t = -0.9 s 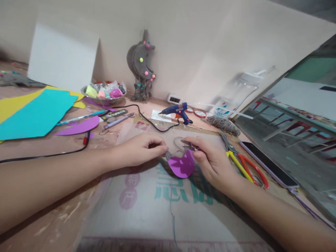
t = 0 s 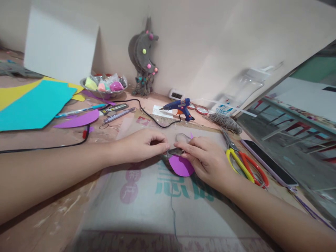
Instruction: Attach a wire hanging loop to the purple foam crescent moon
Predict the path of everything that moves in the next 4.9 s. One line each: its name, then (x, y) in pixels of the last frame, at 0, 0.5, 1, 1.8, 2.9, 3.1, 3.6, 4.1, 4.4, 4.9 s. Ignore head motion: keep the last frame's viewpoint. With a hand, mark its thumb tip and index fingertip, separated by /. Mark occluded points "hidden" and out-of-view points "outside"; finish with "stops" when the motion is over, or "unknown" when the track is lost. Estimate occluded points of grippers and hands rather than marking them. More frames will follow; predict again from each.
purple foam crescent moon: (182, 167) (181, 167) (181, 168) (181, 169) (182, 165) (182, 160) (180, 161) (190, 171) (189, 175) (189, 175)
pink thread snips: (177, 151) (176, 152) (176, 154) (176, 154) (189, 151) (199, 162) (197, 164) (199, 142) (200, 130) (114, 113)
gray twine strand: (180, 134) (179, 134) (179, 135) (179, 135) (180, 135) (181, 134) (182, 135) (184, 135) (181, 135) (179, 142)
left hand: (169, 146)/(161, 154) (168, 147)/(160, 154) (167, 148)/(160, 155) (169, 147)/(160, 155) (169, 145)/(162, 154) (169, 143)/(162, 151) (171, 144)/(167, 149) (170, 145)/(165, 151) (171, 147)/(165, 153) (171, 148)/(170, 152)
right hand: (184, 153)/(175, 144) (181, 154)/(174, 146) (181, 154)/(174, 148) (182, 156)/(174, 147) (181, 159)/(182, 141) (181, 154)/(181, 144) (182, 151)/(184, 155) unknown

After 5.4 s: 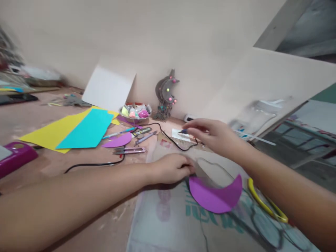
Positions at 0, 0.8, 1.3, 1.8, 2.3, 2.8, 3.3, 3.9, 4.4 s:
purple foam crescent moon: (216, 200) (224, 208) (223, 208) (218, 203) (217, 203) (219, 197) (225, 197) (228, 204) (239, 213)
left hand: (195, 171)/(193, 176) (198, 173)/(191, 179) (197, 174)/(189, 180) (198, 171)/(190, 177) (199, 173)/(190, 178) (198, 170)/(189, 176) (198, 169)/(192, 176) (199, 173)/(193, 178) (193, 162)/(194, 161)
right hand: (188, 131)/(183, 131) (207, 181)/(203, 180) (206, 177)/(205, 179) (248, 150)/(231, 162) (237, 176)/(235, 179) (239, 151)/(236, 158) (217, 178)/(205, 166) unknown

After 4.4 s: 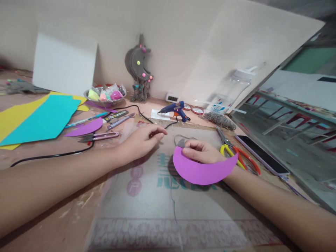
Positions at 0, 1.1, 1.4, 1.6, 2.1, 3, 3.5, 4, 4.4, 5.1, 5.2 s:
purple foam crescent moon: (201, 174) (192, 180) (194, 178) (193, 179) (196, 175) (193, 178) (187, 167) (180, 139) (185, 138) (187, 141) (187, 141)
blue hot glue gun: (175, 109) (175, 109) (175, 109) (175, 109) (175, 109) (175, 109) (175, 109) (175, 109) (175, 109) (187, 98) (193, 97)
gray twine strand: (178, 136) (181, 136) (181, 136) (180, 136) (181, 136) (182, 138) (187, 139) (184, 178) stops
left hand: (164, 136)/(168, 136) (173, 149)/(168, 155) (172, 148)/(170, 154) (172, 147)/(170, 153) (171, 147)/(169, 154) (172, 146)/(169, 151) (170, 143)/(167, 149) (165, 132)/(161, 137) (166, 134)/(163, 140) (166, 136)/(163, 141) (167, 137)/(164, 141)
right hand: (181, 152)/(185, 157) (177, 154)/(179, 160) (178, 153)/(179, 158) (177, 153)/(177, 156) (178, 152)/(179, 154) (181, 161)/(180, 165) (201, 131)/(194, 131) (207, 154)/(208, 146) (190, 122)/(189, 115) (182, 107)/(182, 109) (186, 108)/(184, 110)

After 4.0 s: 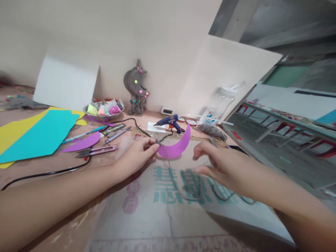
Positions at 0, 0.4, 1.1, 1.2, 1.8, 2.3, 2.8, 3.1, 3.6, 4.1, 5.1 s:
purple foam crescent moon: (175, 151) (179, 151) (181, 154) (181, 153) (177, 149) (180, 147) (179, 146) (177, 146) (178, 152) (183, 153) (180, 147)
blue hot glue gun: (170, 122) (170, 122) (180, 113) (185, 111) (228, 122) (200, 156) (196, 157) (195, 157) (204, 151) (198, 117) (173, 123)
left hand: (161, 146)/(157, 150) (161, 147)/(158, 153) (161, 149)/(159, 154) (162, 150)/(159, 154) (161, 146)/(157, 151) (160, 150)/(158, 153) (160, 151)/(158, 155) (160, 151)/(158, 154) (160, 152)/(158, 155) (161, 153)/(160, 153) (160, 148)/(157, 150)
right hand: (199, 166)/(200, 158) (184, 134)/(182, 127) (176, 120)/(176, 122) (180, 121)/(178, 122) (212, 128)/(211, 129) (192, 159)/(192, 162) (189, 161)/(189, 164) (188, 162)/(188, 164) (194, 154)/(193, 160) (193, 122)/(194, 127) unknown

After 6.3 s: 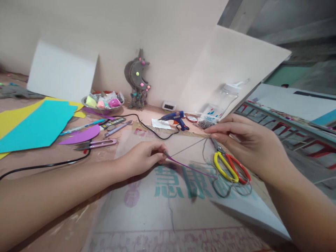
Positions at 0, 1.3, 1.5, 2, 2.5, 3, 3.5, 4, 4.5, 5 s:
purple foam crescent moon: (186, 167) (171, 188) (169, 186) (168, 196) (168, 193) (169, 186) (168, 187) (169, 186) (167, 183) (168, 182)
blue hot glue gun: (175, 118) (175, 118) (175, 118) (175, 118) (175, 118) (175, 118) (175, 117) (169, 116) (191, 113) (200, 155)
gray twine strand: (189, 146) (176, 165) (174, 159) (174, 158) (174, 161) (178, 176) stops
left hand: (163, 157)/(166, 160) (167, 151)/(160, 161) (164, 150)/(158, 160) (167, 158)/(163, 165) (168, 154)/(160, 163) (165, 149)/(160, 159) (165, 148)/(159, 158) (165, 149)/(160, 158) (165, 147)/(159, 157) (164, 147)/(156, 157)
right hand: (212, 132)/(205, 133) (176, 156)/(178, 160) (178, 159)/(179, 159) (179, 155)/(177, 157) (181, 159)/(180, 162) (194, 130)/(194, 127) (174, 122)/(176, 120) (167, 124)/(166, 123) (184, 122)/(181, 127) (194, 162)/(190, 166)

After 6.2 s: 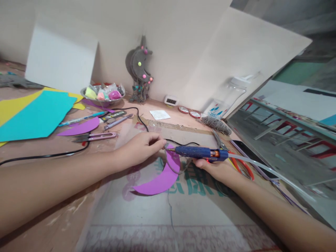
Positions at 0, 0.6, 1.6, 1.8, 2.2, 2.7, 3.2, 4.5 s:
blue hot glue gun: (201, 153) (201, 153) (202, 151) (202, 151) (202, 149) (203, 151) (202, 150) (196, 111)
right hand: (192, 160)/(192, 160) (192, 159)/(192, 158) (193, 157)/(194, 157) (193, 156)/(193, 156) (194, 154)/(192, 153) (194, 157)/(194, 159) (194, 155)/(194, 156) (190, 117)/(188, 120)

